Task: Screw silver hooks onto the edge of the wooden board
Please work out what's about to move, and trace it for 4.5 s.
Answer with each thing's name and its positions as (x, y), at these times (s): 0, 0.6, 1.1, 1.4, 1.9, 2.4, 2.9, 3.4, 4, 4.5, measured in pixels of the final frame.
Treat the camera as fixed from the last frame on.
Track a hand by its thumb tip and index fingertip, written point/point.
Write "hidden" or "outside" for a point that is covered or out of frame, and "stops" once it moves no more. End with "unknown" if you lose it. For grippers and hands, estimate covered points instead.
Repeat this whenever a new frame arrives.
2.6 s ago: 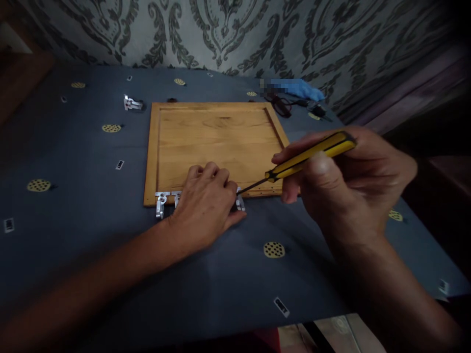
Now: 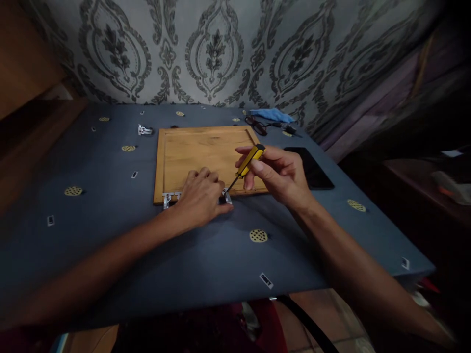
right hand: (248, 164)/(237, 155) (246, 166)/(239, 150) (248, 169)/(244, 154) (255, 161)/(250, 152) (253, 159)/(248, 153) (247, 165)/(246, 157) (248, 172)/(242, 159) (250, 162)/(249, 153) (245, 165)/(244, 159) (245, 171)/(245, 161)

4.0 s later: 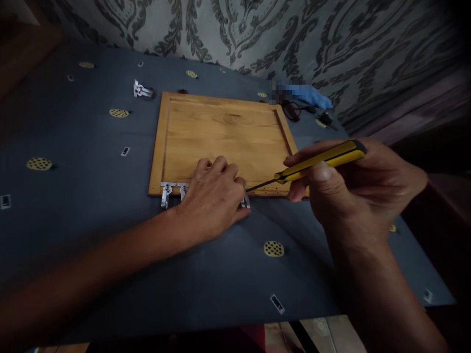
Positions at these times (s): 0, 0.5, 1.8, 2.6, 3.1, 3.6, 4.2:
yellow and black screwdriver: (309, 168) (311, 172) (296, 167) (309, 169) (305, 169) (306, 173) (320, 169)
right hand: (297, 164)/(300, 155) (297, 176)/(305, 158) (268, 172)/(289, 174) (284, 163)/(302, 173) (282, 171)/(293, 165) (284, 176)/(296, 174) (307, 162)/(313, 164)

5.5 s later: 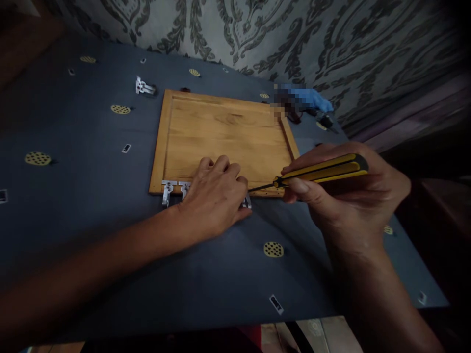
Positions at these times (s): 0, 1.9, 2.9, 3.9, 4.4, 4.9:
yellow and black screwdriver: (311, 175) (330, 174) (318, 169) (317, 173) (358, 181) (341, 185)
right hand: (278, 181)/(300, 174) (283, 180)/(303, 187) (287, 171)/(296, 175) (285, 178)/(296, 175) (311, 181)/(316, 186) (298, 185)/(302, 184)

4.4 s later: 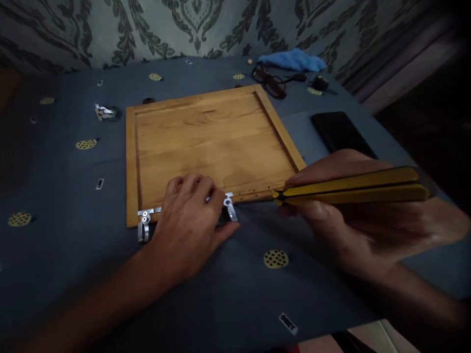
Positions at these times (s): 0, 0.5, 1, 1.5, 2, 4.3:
yellow and black screwdriver: (335, 190) (317, 194) (289, 192) (287, 221) hidden (306, 194)
left hand: (230, 218)/(221, 203) (231, 217)/(220, 204) (232, 222)/(220, 203) (305, 234)/(321, 213) unknown
right hand: (279, 195)/(287, 200) (269, 200)/(273, 197) (266, 208)/(279, 210) (272, 232)/(262, 220) (243, 234)/(234, 177) (248, 236)/(231, 187)

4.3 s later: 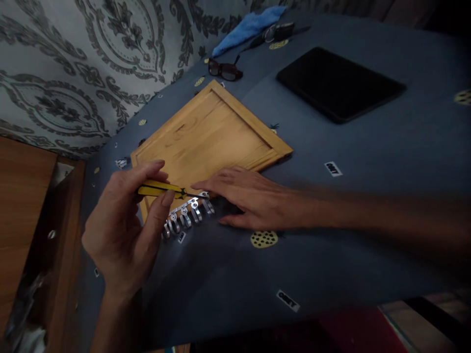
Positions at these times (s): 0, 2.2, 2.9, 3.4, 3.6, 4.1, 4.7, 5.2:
yellow and black screwdriver: (163, 189) hidden (162, 192) (164, 190) (163, 190) (163, 191) (140, 198) (133, 192)
right hand: (215, 223)/(192, 188) (218, 221)/(194, 191) (216, 223)/(194, 194) (218, 220)/(192, 190) (219, 220)/(192, 190) (219, 219)/(195, 194) (218, 220)/(196, 194) (225, 184)/(203, 179)

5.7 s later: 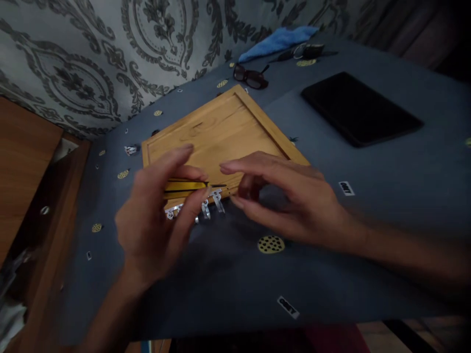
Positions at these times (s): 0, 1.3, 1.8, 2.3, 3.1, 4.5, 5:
yellow and black screwdriver: (187, 185) (241, 174) (236, 180) (213, 177) (202, 176) (227, 162) (244, 177)
left hand: (211, 190)/(206, 150) (226, 214)/(212, 196) (222, 212)/(213, 197) (223, 211)/(212, 197) (224, 211)/(213, 198) (221, 210)/(212, 201) (219, 207)/(213, 196)
right hand: (237, 196)/(216, 171) (226, 187)/(218, 176) (222, 194)/(211, 183) (210, 190)/(191, 163) (195, 189)/(190, 175) (224, 170)/(203, 122) (247, 205)/(216, 140)

